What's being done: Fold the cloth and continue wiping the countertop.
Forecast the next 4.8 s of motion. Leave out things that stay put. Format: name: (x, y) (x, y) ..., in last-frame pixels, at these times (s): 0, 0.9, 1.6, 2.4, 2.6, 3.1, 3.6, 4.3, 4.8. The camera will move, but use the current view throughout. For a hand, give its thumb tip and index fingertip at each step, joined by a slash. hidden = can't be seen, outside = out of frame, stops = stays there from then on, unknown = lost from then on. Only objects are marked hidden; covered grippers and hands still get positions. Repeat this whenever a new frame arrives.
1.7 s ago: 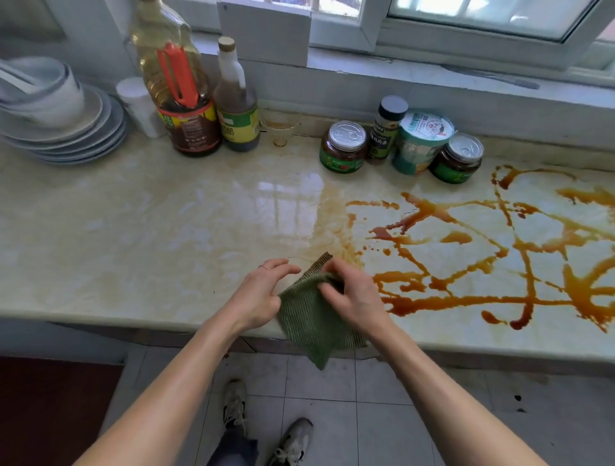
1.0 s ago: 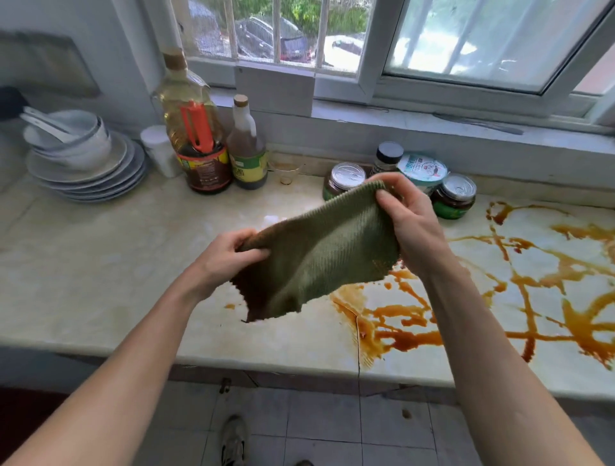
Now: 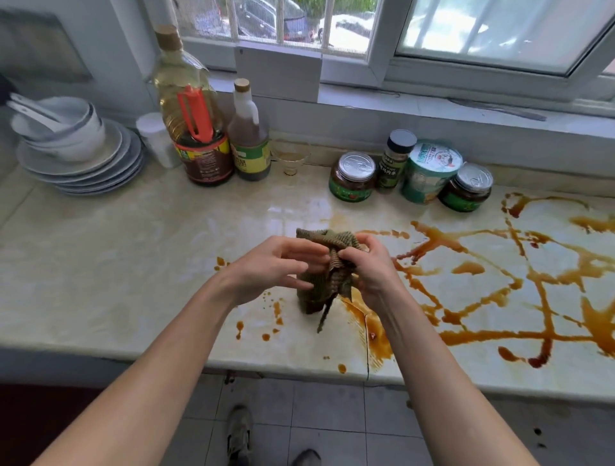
green cleaning cloth: (322, 274) (251, 304) (263, 246) (295, 297) (288, 300) (350, 311) (321, 288) (292, 259) (329, 265)
left hand: (305, 267)/(327, 249) (209, 278)/(209, 262) (241, 267)/(239, 256) (196, 276)/(202, 270) (203, 287)/(211, 273) (199, 302)/(202, 277) (184, 289)/(188, 265) (171, 257)/(179, 237) (190, 259)/(200, 240)
right hand: (339, 254)/(343, 240) (272, 304)/(246, 287) (281, 256)/(273, 245) (254, 325)/(254, 294) (259, 333)/(252, 303) (334, 345)/(319, 310) (294, 309)/(292, 291) (256, 254)/(260, 233) (297, 258)/(304, 240)

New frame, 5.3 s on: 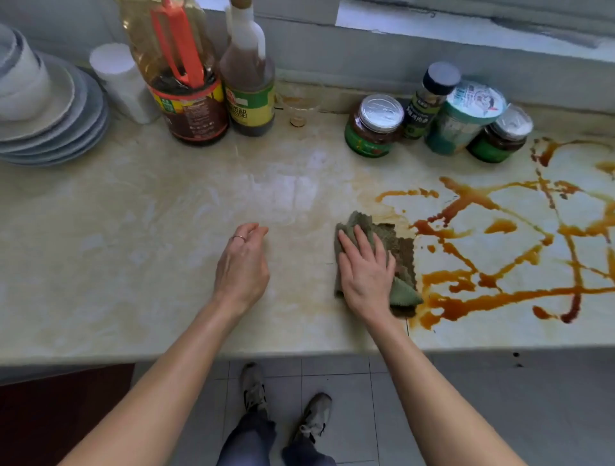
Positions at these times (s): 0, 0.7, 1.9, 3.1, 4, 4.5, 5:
green cleaning cloth: (379, 264) (385, 299) (426, 297) (386, 238) (353, 221) (392, 197) (422, 218)
left hand: (251, 254)/(261, 226) (286, 280)/(297, 247) (314, 298)/(321, 252) (292, 233)/(299, 209) (288, 210)/(284, 174) (287, 211)/(284, 174) (288, 210)/(282, 188)
right hand: (342, 251)/(341, 231) (358, 323)/(342, 297) (400, 316)/(377, 292) (351, 243)/(344, 219) (318, 225)/(316, 204) (364, 188)/(375, 171) (393, 209)/(393, 193)

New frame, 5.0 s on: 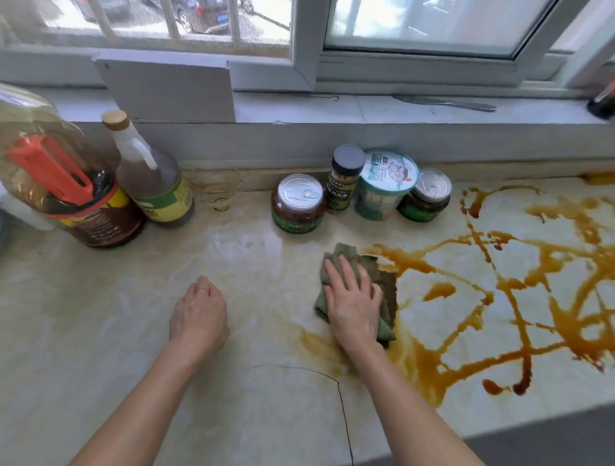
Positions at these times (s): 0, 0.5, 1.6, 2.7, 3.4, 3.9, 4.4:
green cleaning cloth: (357, 293) (373, 326) (396, 336) (441, 369) (439, 370) (425, 348) (409, 326)
left hand: (207, 311)/(204, 282) (210, 313)/(203, 275) (290, 336)/(293, 292) (330, 357)/(321, 311) stops
right hand: (327, 288)/(327, 268) (351, 321)/(335, 297) (375, 336)/(354, 315) (428, 398)/(403, 378) (422, 395)/(398, 381) (406, 371)/(377, 353) (391, 341)/(369, 327)

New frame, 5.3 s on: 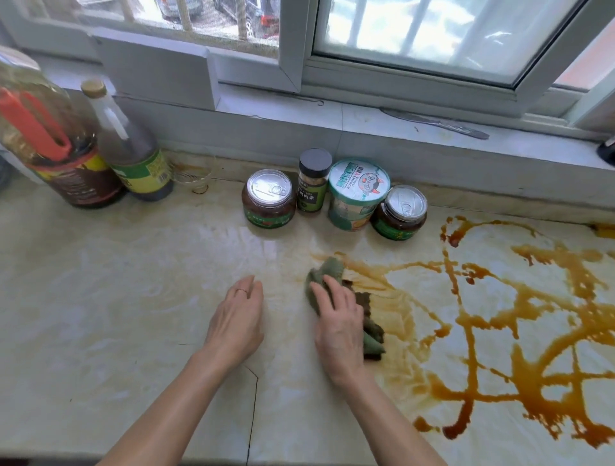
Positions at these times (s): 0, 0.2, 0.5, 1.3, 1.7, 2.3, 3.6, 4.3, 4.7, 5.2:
green cleaning cloth: (346, 309) (331, 294) (323, 293) (359, 274) (324, 258) (349, 300) (406, 330) (405, 349) (400, 351) (410, 350)
left hand: (249, 308)/(258, 272) (258, 296)/(264, 260) (258, 301)/(265, 260) (252, 302)/(266, 261) (257, 308)/(266, 261) (257, 301)/(266, 261) (295, 318)/(296, 277) (310, 351)/(316, 306) (314, 352)/(316, 305) (320, 353)/(315, 308)
right hand: (323, 320)/(315, 290) (313, 299)/(303, 280) (304, 297)/(297, 277) (345, 270)/(340, 243) (305, 263)/(302, 234) (327, 305)/(319, 277) (389, 338)/(378, 308) (392, 359)/(372, 340) (390, 360)/(385, 329) (431, 317)/(428, 325)

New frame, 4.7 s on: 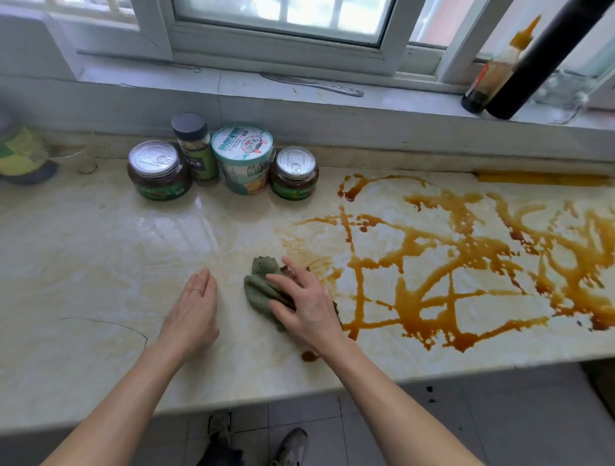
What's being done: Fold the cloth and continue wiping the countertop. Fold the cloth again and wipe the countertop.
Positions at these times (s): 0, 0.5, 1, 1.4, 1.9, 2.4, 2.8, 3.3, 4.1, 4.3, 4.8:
green cleaning cloth: (283, 293) (287, 289) (295, 285) (296, 286) (275, 286) (271, 264) (268, 269) (287, 259) (262, 232) (264, 264) (261, 292)
left hand: (205, 307)/(207, 265) (210, 306)/(207, 268) (294, 308)/(262, 259) (315, 303)/(276, 266) (258, 285)/(260, 279) (200, 270)/(192, 261) (230, 291)/(220, 266) (259, 240)/(279, 224) (225, 216)/(231, 204) (229, 255)/(245, 241) (234, 303)/(238, 299)
right hand: (273, 302)/(269, 276) (303, 256)/(304, 265) (298, 252)/(286, 253) (313, 282)/(326, 289) (294, 283)/(290, 271) (337, 264)/(340, 261) (294, 282)/(308, 266) (314, 264)/(317, 238) (294, 219)/(286, 210) (286, 250)/(286, 257) (305, 290)/(307, 287)

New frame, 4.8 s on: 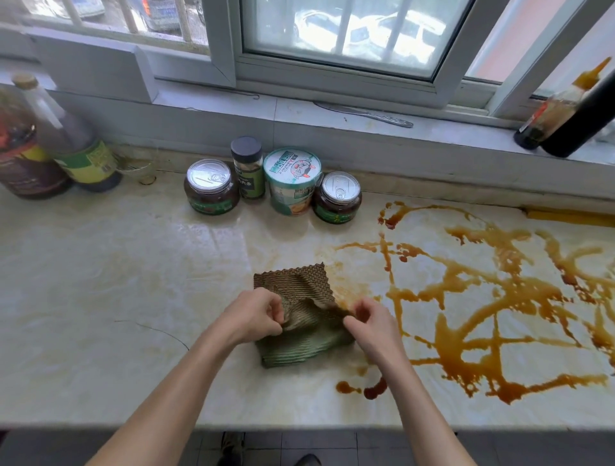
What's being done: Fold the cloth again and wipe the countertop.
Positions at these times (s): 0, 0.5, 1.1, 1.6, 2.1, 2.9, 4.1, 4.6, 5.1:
green cleaning cloth: (302, 315) (285, 314) (311, 308) (341, 301) (361, 344) (344, 332) (299, 292) (341, 285) (361, 297)
left hand: (274, 323)/(280, 320) (239, 297)/(244, 295) (236, 297)/(243, 288) (238, 320)/(242, 300) (250, 338)/(247, 311) (255, 336)/(249, 306) (223, 300)/(230, 278) (238, 297)/(248, 275) (279, 298)/(290, 276)
right hand: (344, 318)/(347, 315) (271, 342)/(254, 318) (284, 333)/(283, 301) (327, 314)/(325, 291) (345, 377)/(334, 345) (317, 355)/(315, 323) (263, 305)/(251, 281) (305, 278)/(310, 257) (327, 291)/(329, 271)

